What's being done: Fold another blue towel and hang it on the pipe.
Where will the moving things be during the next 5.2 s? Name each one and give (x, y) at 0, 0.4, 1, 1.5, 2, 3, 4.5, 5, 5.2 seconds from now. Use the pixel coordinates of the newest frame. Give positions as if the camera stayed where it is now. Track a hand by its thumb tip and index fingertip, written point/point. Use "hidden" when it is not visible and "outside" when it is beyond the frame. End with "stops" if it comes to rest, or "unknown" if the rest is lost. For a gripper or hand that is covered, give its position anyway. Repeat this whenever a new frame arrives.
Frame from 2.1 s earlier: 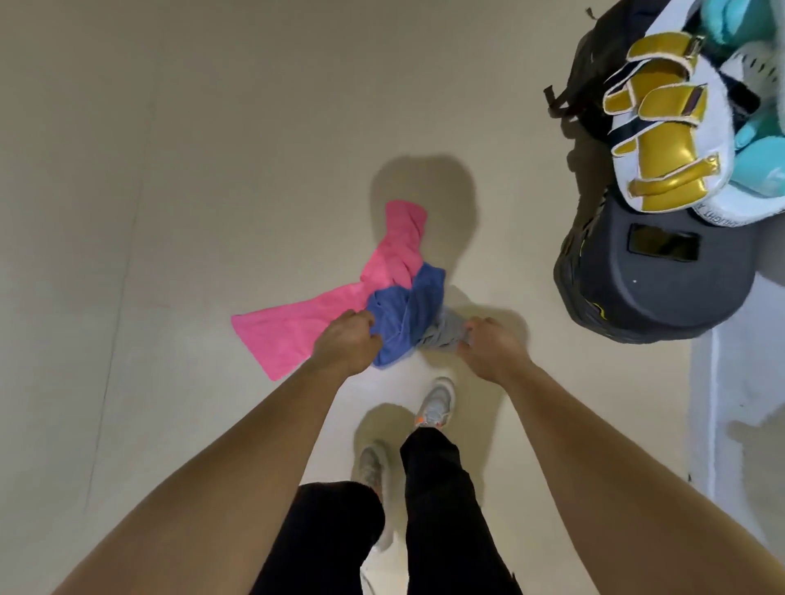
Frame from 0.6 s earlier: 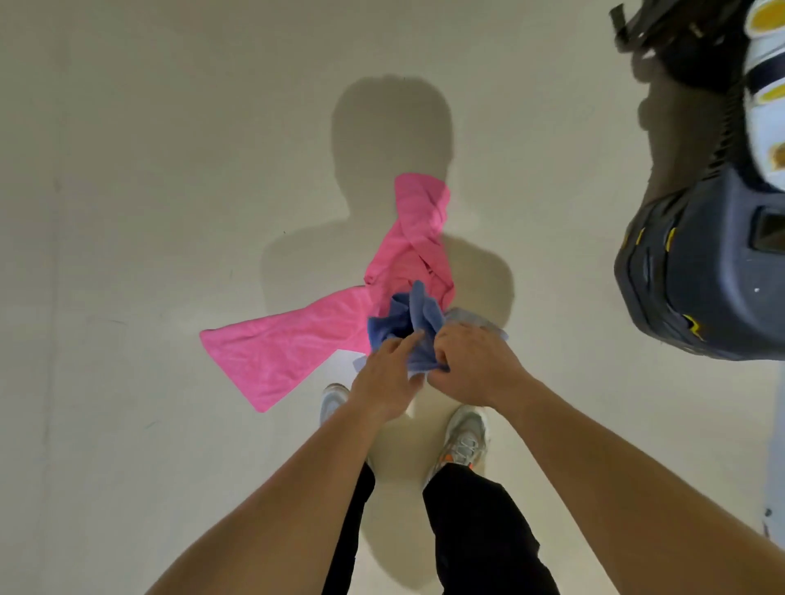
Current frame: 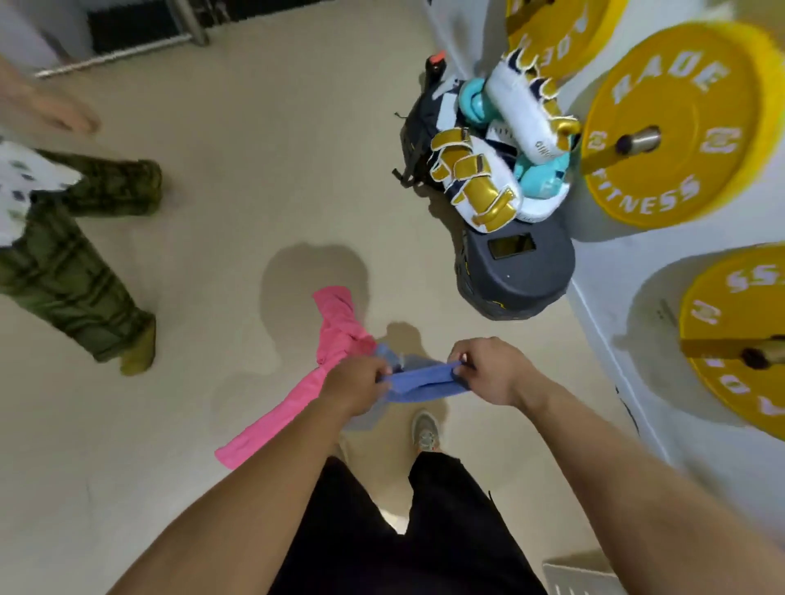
blue towel: (420, 380) (454, 425) outside outside outside outside outside outside outside
left hand: (383, 381)/(383, 383) (426, 389)/(429, 401) outside outside outside outside outside outside outside
right hand: (462, 369)/(454, 371) (598, 493)/(589, 503) outside/(620, 591) outside outside outside outside outside outside

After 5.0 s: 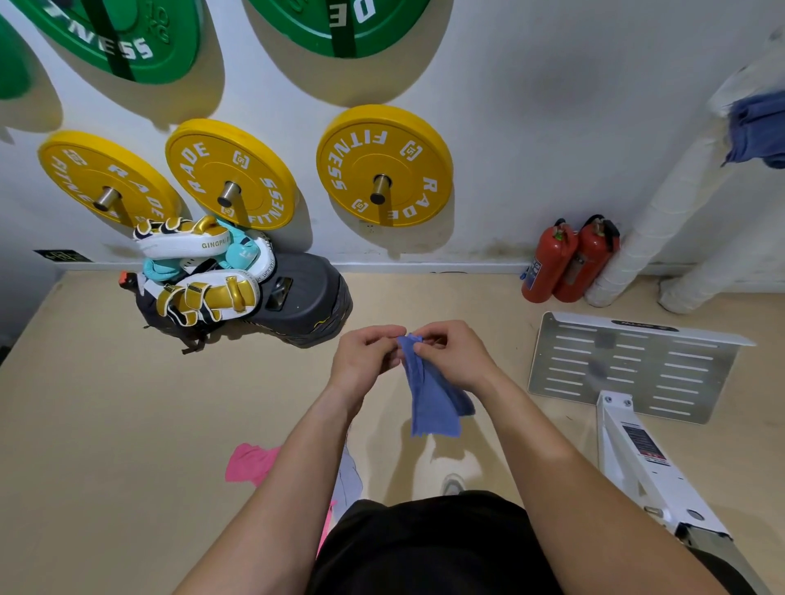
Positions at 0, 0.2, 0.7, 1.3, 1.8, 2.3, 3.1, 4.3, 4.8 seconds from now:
blue towel: (432, 390) (410, 376) (418, 381) (405, 380) (426, 374) (425, 359) (432, 364) (413, 367) (414, 357)
left hand: (394, 346)/(403, 335) (400, 346)/(401, 334) (398, 340)/(393, 341) (396, 347)/(397, 332) (389, 372)/(391, 371) (350, 392)/(349, 391) (345, 391)/(346, 385) (397, 342)/(408, 336) (399, 331)/(398, 330)
right hand: (415, 344)/(406, 344) (414, 342)/(405, 338) (405, 340)/(395, 339) (415, 341)/(403, 350) (430, 307)/(417, 313) (482, 291)/(470, 296) (519, 317)/(512, 321) (416, 335)/(410, 340) (411, 328)/(400, 328)

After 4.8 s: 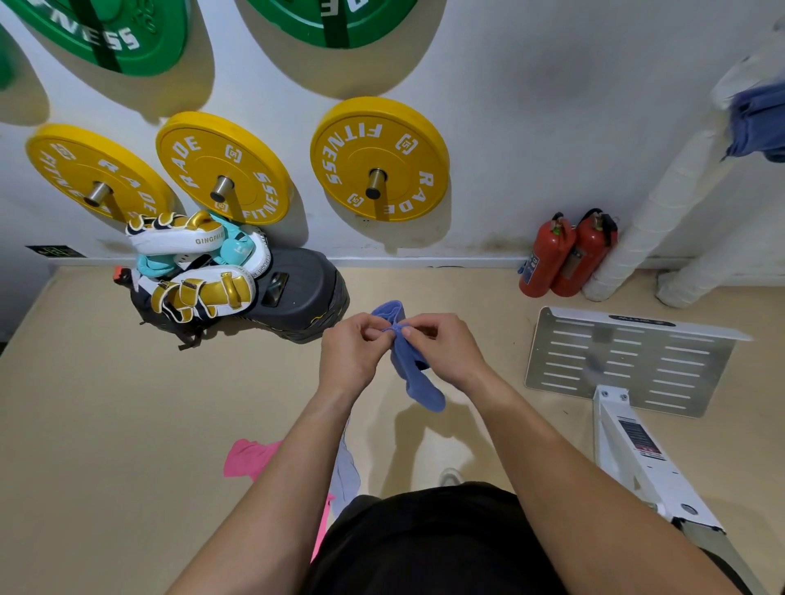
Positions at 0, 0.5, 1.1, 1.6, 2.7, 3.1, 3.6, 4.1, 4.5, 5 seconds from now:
blue towel: (408, 358) (406, 367) (409, 370) (410, 377) (402, 367) (383, 366) (374, 370) (398, 307) (393, 297) (389, 329)
left hand: (392, 332)/(392, 331) (359, 336)/(362, 343) (364, 361)/(356, 378) (360, 366)/(359, 378) (343, 365)/(355, 352) (353, 339)/(347, 339) (368, 332)/(360, 327) (396, 370)/(386, 370) (311, 323)/(312, 319) (289, 305)/(287, 315)
right hand: (405, 329)/(394, 330) (418, 335)/(402, 333) (414, 338)/(395, 338) (414, 340)/(396, 339) (425, 332)/(415, 329) (433, 331)/(423, 325) (381, 332)/(381, 333) (377, 235)/(370, 241) (482, 231)/(466, 226) (467, 278)/(470, 295)

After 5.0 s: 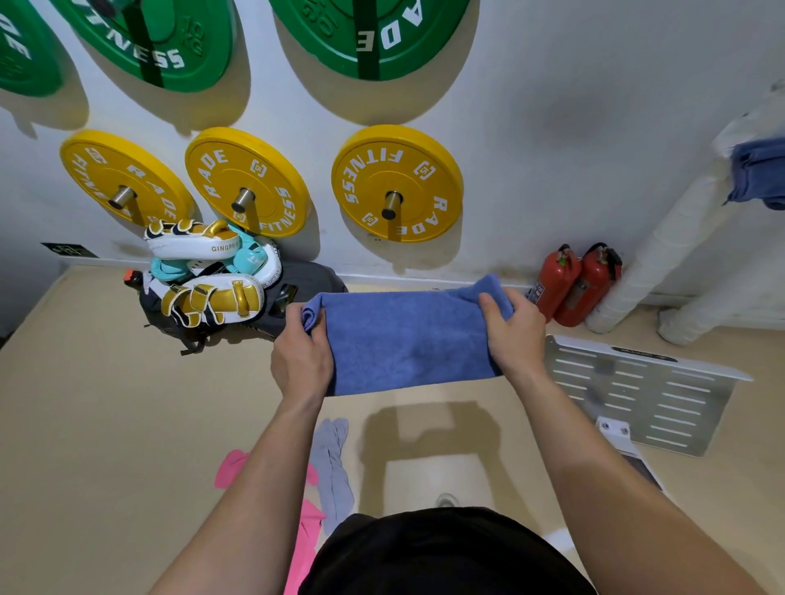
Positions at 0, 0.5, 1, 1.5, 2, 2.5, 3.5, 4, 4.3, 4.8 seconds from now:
blue towel: (408, 340) (416, 351) (411, 368) (402, 361) (395, 357) (393, 370) (518, 290) (653, 205) (779, 172) outside
left hand: (315, 311)/(311, 320) (333, 315)/(339, 340) (397, 334)/(402, 350) (390, 330)/(400, 344) (379, 343)/(373, 355) (346, 328)/(348, 341) (498, 262)/(488, 258) (637, 178)/(624, 170) (751, 141)/(752, 134) outside
right hand: (485, 296)/(488, 312) (492, 307)/(487, 328) (414, 347)/(408, 349) (407, 361)/(391, 349) (413, 366)/(421, 328) (417, 346)/(411, 340) (557, 272)/(557, 277) (695, 194)/(706, 198) outside outside

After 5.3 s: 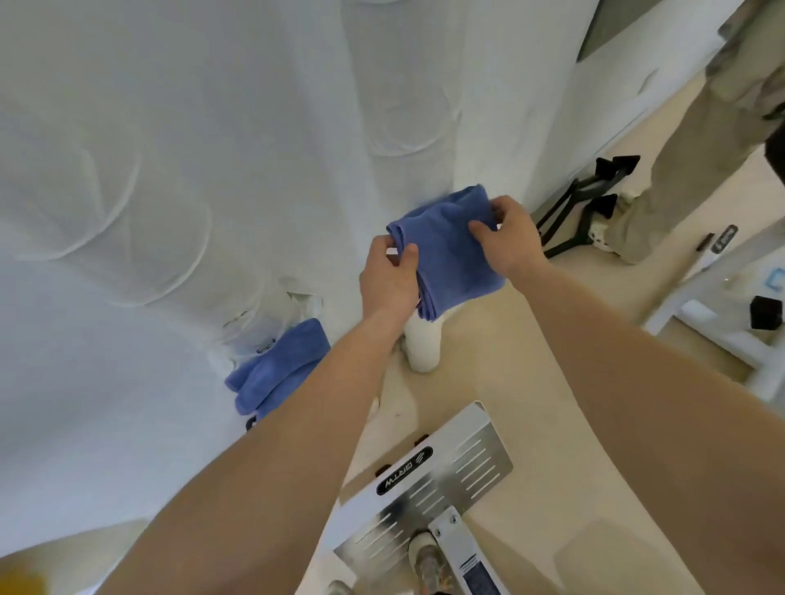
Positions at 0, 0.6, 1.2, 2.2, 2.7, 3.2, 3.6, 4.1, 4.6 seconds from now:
blue towel: (448, 252) (446, 259) (453, 251) (455, 253) (449, 246) (448, 247) (454, 249) (449, 255) (421, 265)
left hand: (413, 245)/(409, 247) (415, 271)/(414, 274) (416, 237)/(407, 244) (446, 273)/(427, 253) (431, 272)/(417, 255) (426, 262)/(428, 265) (429, 262)/(420, 244) (431, 264)/(431, 236) (347, 340)/(344, 305)
right hand: (475, 222)/(482, 214) (459, 254)/(458, 249) (447, 226)/(455, 228) (459, 268)/(452, 230) (454, 268)/(454, 226) (461, 259)/(454, 225) (464, 247)/(462, 211) (459, 253)/(451, 214) (427, 302)/(427, 280)

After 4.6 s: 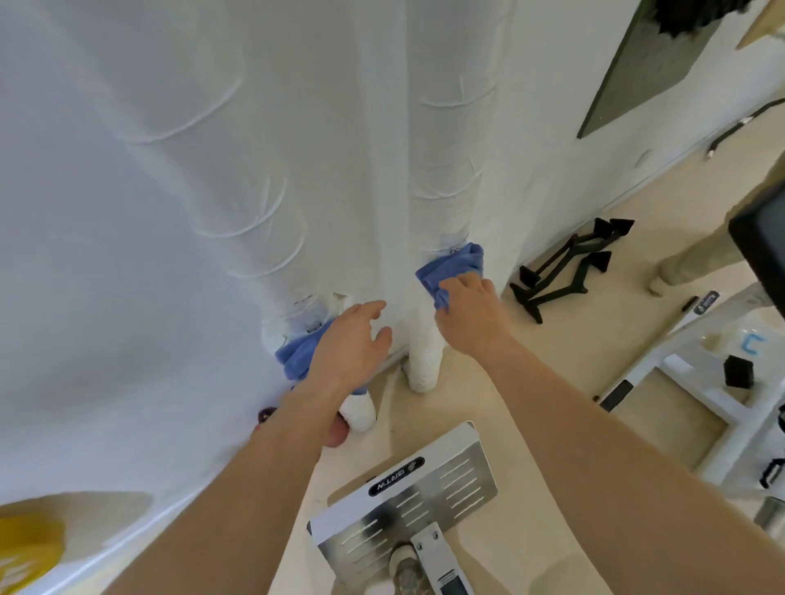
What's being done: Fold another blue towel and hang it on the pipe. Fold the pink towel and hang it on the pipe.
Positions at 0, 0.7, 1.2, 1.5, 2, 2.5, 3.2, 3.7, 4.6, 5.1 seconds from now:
blue towel: (450, 270) (360, 439) hidden hidden hidden hidden hidden hidden hidden hidden
left hand: (384, 325)/(382, 301) outside outside outside unknown
right hand: (444, 306)/(445, 291) outside outside outside unknown

